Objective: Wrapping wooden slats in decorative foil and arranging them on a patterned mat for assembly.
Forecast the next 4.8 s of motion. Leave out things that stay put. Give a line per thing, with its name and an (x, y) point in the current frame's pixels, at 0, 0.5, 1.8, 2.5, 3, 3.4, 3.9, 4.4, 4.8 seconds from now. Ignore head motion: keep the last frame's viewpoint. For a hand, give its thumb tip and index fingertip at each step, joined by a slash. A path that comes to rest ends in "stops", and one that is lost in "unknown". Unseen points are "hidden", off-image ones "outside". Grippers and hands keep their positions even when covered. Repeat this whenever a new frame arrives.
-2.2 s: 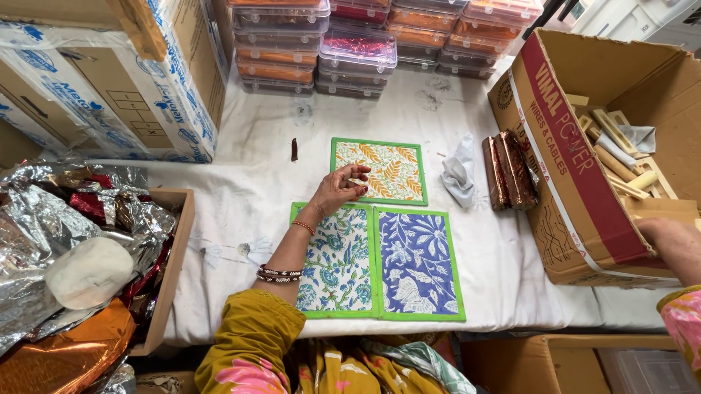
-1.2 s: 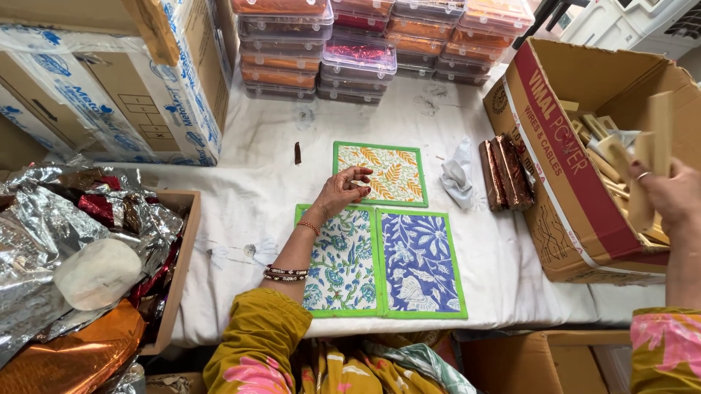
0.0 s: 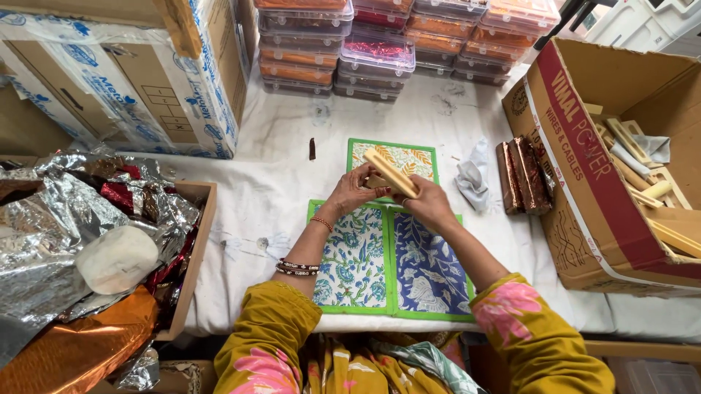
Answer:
rounded wooden stick: (383, 181) (384, 181) (380, 145) (385, 154) (384, 157) (385, 157) (390, 168) (386, 175) (399, 157)
grooved wooden slat: (391, 172) (395, 176) (361, 157) (364, 163) (364, 163) (365, 164) (369, 169) (370, 170) (359, 165)
left hand: (390, 195)/(382, 171) (385, 184)/(380, 171) (349, 154)/(342, 150) (351, 157)/(344, 153) (352, 159)/(346, 151) (353, 158)/(348, 150) (356, 161)/(354, 149) (356, 162)/(361, 156) (349, 158)/(352, 155)
right hand: (394, 199)/(403, 188) (399, 202)/(407, 188) (404, 210)/(404, 194) (589, 194)/(580, 187) unknown

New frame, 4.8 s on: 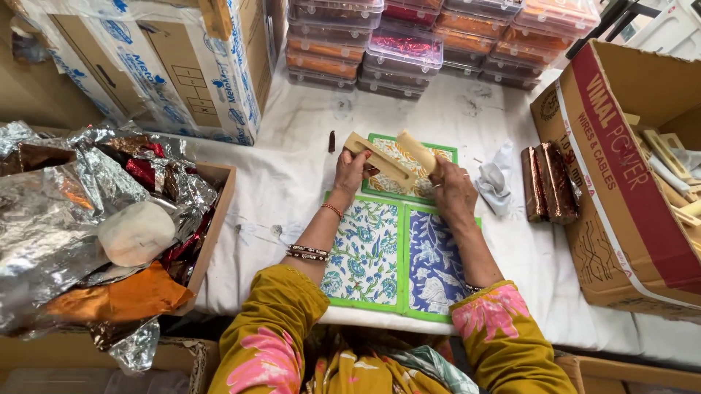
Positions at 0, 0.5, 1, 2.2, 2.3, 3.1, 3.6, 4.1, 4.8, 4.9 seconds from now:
rounded wooden stick: (421, 154) (394, 163) (398, 165) (415, 173) (415, 172) (409, 172) (413, 164) (418, 156) stops
grooved wooden slat: (379, 160) (387, 169) (394, 170) (415, 179) (414, 179) (409, 178) hidden hidden hidden hidden
white cloth rag: (494, 184) (494, 184) (494, 184) (494, 184) (505, 168) (432, 156) (393, 158) (475, 154) (424, 157) (431, 158)
left hand: (369, 152)/(373, 149) (386, 159)/(387, 150) (387, 163)/(386, 150) (395, 179)/(396, 162) (395, 180)/(397, 162) (401, 182)/(398, 167) (394, 186)/(393, 163) (401, 172)/(397, 155) (408, 183)/(407, 161) (399, 164)/(397, 151)
right hand: (430, 179)/(432, 156) (411, 185)/(412, 160) (410, 182)/(412, 161) (484, 174)/(502, 155) (483, 180)/(497, 165) (441, 168)/(445, 165) (405, 176)/(410, 159) (468, 153)/(465, 158) (413, 168)/(426, 161) (411, 168)/(428, 159)

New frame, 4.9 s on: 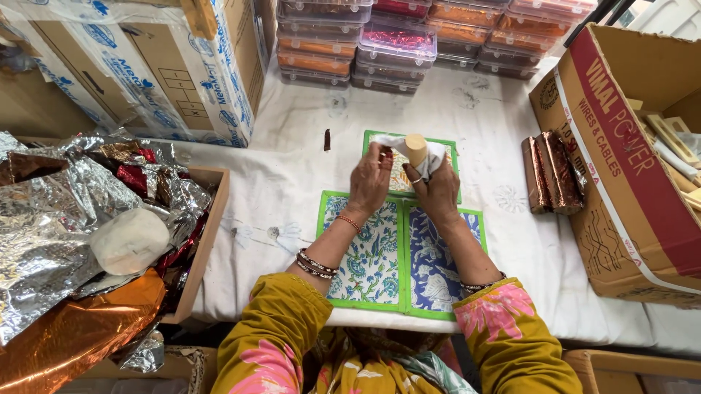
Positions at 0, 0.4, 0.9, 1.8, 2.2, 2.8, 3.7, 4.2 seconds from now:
rounded wooden stick: (416, 152) (390, 153) (400, 162) (403, 172) (412, 165) (404, 172) (405, 174) hidden
grooved wooden slat: hidden (387, 160) (398, 168) (403, 178) (412, 171) (404, 178) hidden hidden
white cloth rag: (421, 154) (414, 161) (424, 163) (427, 162) (465, 152) (433, 156) (436, 163) (391, 166)
left hand: (395, 161)/(392, 149) (386, 142)/(372, 128) (390, 156)/(386, 152) (398, 183)/(393, 167) (398, 179)/(393, 161) (398, 185)/(393, 167) (396, 185)/(391, 168) (392, 186)/(390, 169)
right hand: (406, 165)/(424, 155) (399, 176)/(413, 161) (423, 182)/(431, 157) (422, 174)/(427, 165) (467, 150)/(471, 150) (429, 163)/(436, 162) (432, 170)/(436, 164) (404, 176)/(405, 159)

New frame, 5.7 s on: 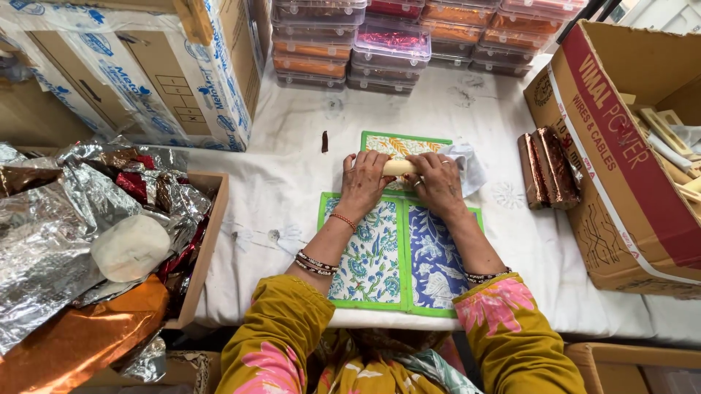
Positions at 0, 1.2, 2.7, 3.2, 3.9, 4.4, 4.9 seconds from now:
rounded wooden stick: (399, 166) hidden (415, 149) (411, 153) (381, 150) (375, 151) (395, 165)
white cloth rag: (466, 167) (389, 161) (434, 148) (416, 158) (401, 159) (396, 162) (418, 165)
left hand: (393, 179)/(388, 160) (384, 181)/(383, 165) (404, 171)/(395, 155) (407, 189)/(405, 163) (402, 160)/(381, 139) (366, 142)/(356, 130) (390, 177)/(387, 156)
right hand: (407, 175)/(408, 158) (401, 173)/(397, 156) (448, 145)/(439, 145) (404, 168)/(427, 146) (391, 172)/(403, 153) (399, 176)/(405, 154) (434, 176)/(424, 158)

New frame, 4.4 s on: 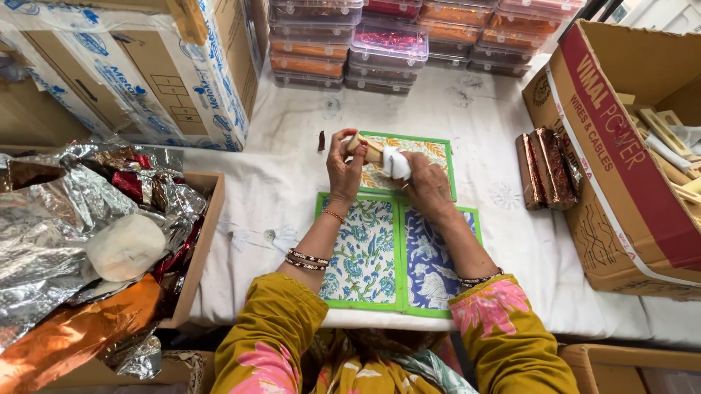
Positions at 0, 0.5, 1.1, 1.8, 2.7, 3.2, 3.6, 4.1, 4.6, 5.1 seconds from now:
rounded wooden stick: (375, 152) (395, 166) (402, 170) (404, 171) (402, 167) stops
white cloth rag: (395, 163) (418, 166) (427, 156) (442, 153) (495, 163) stops
left hand: (365, 143)/(355, 132) (389, 178)/(386, 157) (386, 176)/(387, 161) (390, 178)/(386, 163) (387, 177)/(383, 159) (386, 180)/(384, 159) (386, 179)/(384, 159) stops
right hand: (398, 177)/(404, 155) (434, 177)/(424, 159) (430, 170)/(431, 152) (440, 165)/(448, 161) (417, 175)/(419, 162) (417, 171)/(422, 151) (420, 164)/(431, 146) (410, 179)/(407, 157) (432, 155)/(429, 142) (409, 175)/(412, 157)

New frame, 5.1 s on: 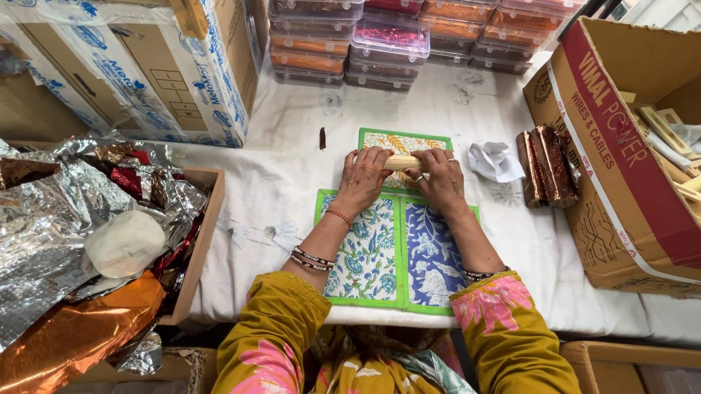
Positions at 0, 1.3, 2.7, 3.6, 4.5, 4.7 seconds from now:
right hand: (409, 173)/(413, 155) (408, 170)/(411, 158) (436, 149)/(442, 137) (404, 179)/(405, 161) stops

